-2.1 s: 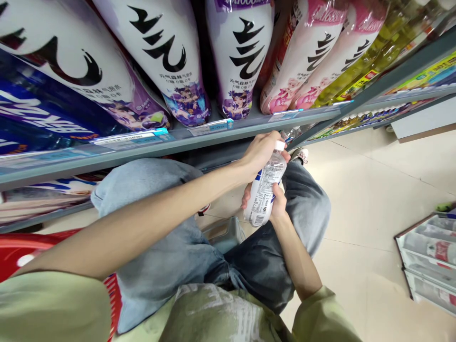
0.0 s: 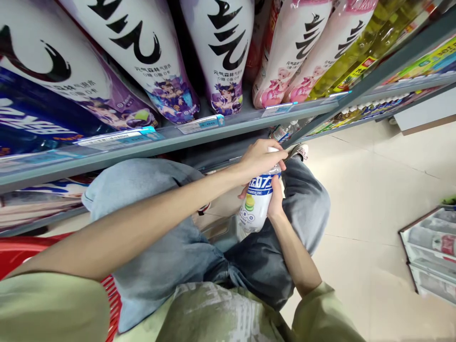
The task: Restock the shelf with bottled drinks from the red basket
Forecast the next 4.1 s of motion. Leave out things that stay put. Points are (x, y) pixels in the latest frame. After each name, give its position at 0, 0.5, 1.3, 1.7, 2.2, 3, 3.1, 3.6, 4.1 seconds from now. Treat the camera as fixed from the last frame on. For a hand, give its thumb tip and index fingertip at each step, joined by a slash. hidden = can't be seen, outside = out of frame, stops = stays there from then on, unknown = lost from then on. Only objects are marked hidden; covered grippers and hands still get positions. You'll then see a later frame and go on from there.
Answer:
clear drink bottle with white and blue label: (259, 197) (270, 203) (259, 197) (256, 194) (256, 188) (257, 171) (257, 171) (256, 171) (258, 185)
left hand: (287, 156)/(285, 159) (294, 158)/(292, 165) (286, 162)/(290, 157) (283, 166)/(289, 157) (297, 154)/(292, 146) (287, 131)/(280, 128) (287, 134)/(281, 131) (283, 133)/(279, 132) (286, 160)/(285, 161)
right hand: (273, 174)/(251, 179) (293, 174)/(251, 189) (282, 174)/(254, 184) (273, 172)/(258, 165) (274, 183)/(244, 180) (269, 172)/(247, 176) (267, 176)/(250, 176) (263, 176)/(250, 175) (245, 184)/(253, 178)

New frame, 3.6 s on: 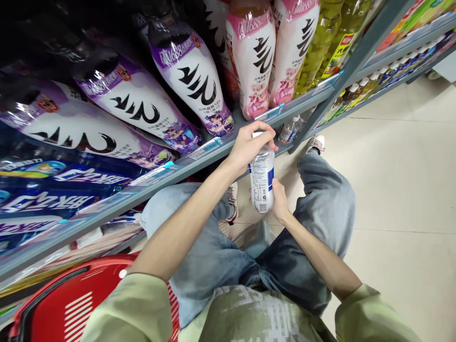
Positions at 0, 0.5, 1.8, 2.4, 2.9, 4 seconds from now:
clear drink bottle with white and blue label: (261, 176) (267, 188) (275, 193) (276, 200) (266, 209) (221, 168)
left hand: (276, 135)/(272, 134) (288, 159)/(289, 159) (290, 165)/(289, 160) (292, 167)/(288, 165) (257, 223)/(268, 192) (221, 172)/(217, 161)
right hand: (270, 178)/(260, 180) (255, 189)/(263, 182) (269, 181)/(265, 181) (272, 179)/(263, 187) (255, 220)/(250, 209) (260, 214)/(258, 201)

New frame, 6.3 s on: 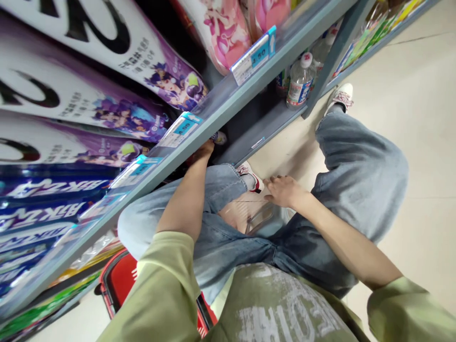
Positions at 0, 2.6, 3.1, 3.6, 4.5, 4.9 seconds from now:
clear drink bottle with white and blue label: hidden (186, 299) (180, 305) (185, 303) (145, 301) (56, 295)
left hand: (215, 139)/(211, 131) (196, 292)/(191, 285) (190, 279)/(187, 281) (188, 305)/(184, 305) unknown
right hand: (265, 197)/(266, 185) (269, 199)/(273, 187) (267, 198)/(272, 186) (270, 195)/(273, 185) (255, 200)/(254, 191) (250, 183)/(241, 193)

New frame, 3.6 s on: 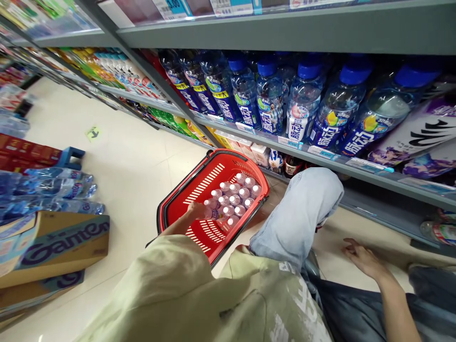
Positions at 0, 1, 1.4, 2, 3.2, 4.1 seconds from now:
clear drink bottle with white and blue label: (209, 209) (284, 203) (395, 195) (422, 249) (395, 242) (393, 242)
right hand: (342, 246)/(342, 241) (343, 237)/(344, 230) (404, 240)/(371, 230) (396, 240)/(387, 235) (376, 242)/(366, 234) (376, 240)/(365, 232)

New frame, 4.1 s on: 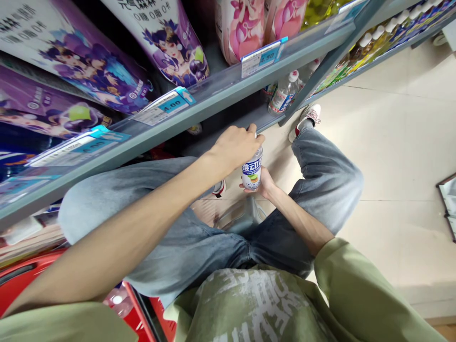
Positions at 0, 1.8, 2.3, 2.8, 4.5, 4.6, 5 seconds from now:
clear drink bottle with white and blue label: (252, 167) (252, 189) (252, 190) (249, 187) (255, 148) (258, 146) (272, 154)
left hand: (252, 144)/(257, 141) (272, 151)/(260, 154) stops
right hand: (254, 167)/(244, 171) (235, 193)/(235, 222) (235, 193)/(236, 223) unknown

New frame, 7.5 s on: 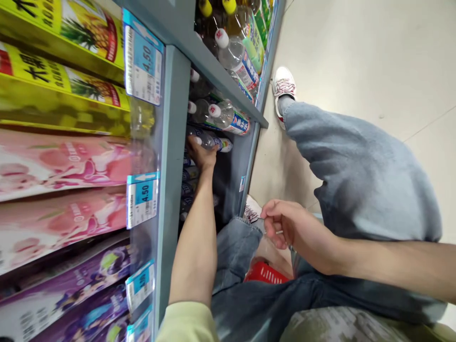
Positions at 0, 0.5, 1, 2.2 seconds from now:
right hand: (267, 213)/(265, 218) (263, 217)/(262, 225) (257, 218)/(257, 225) (268, 217)/(275, 205)

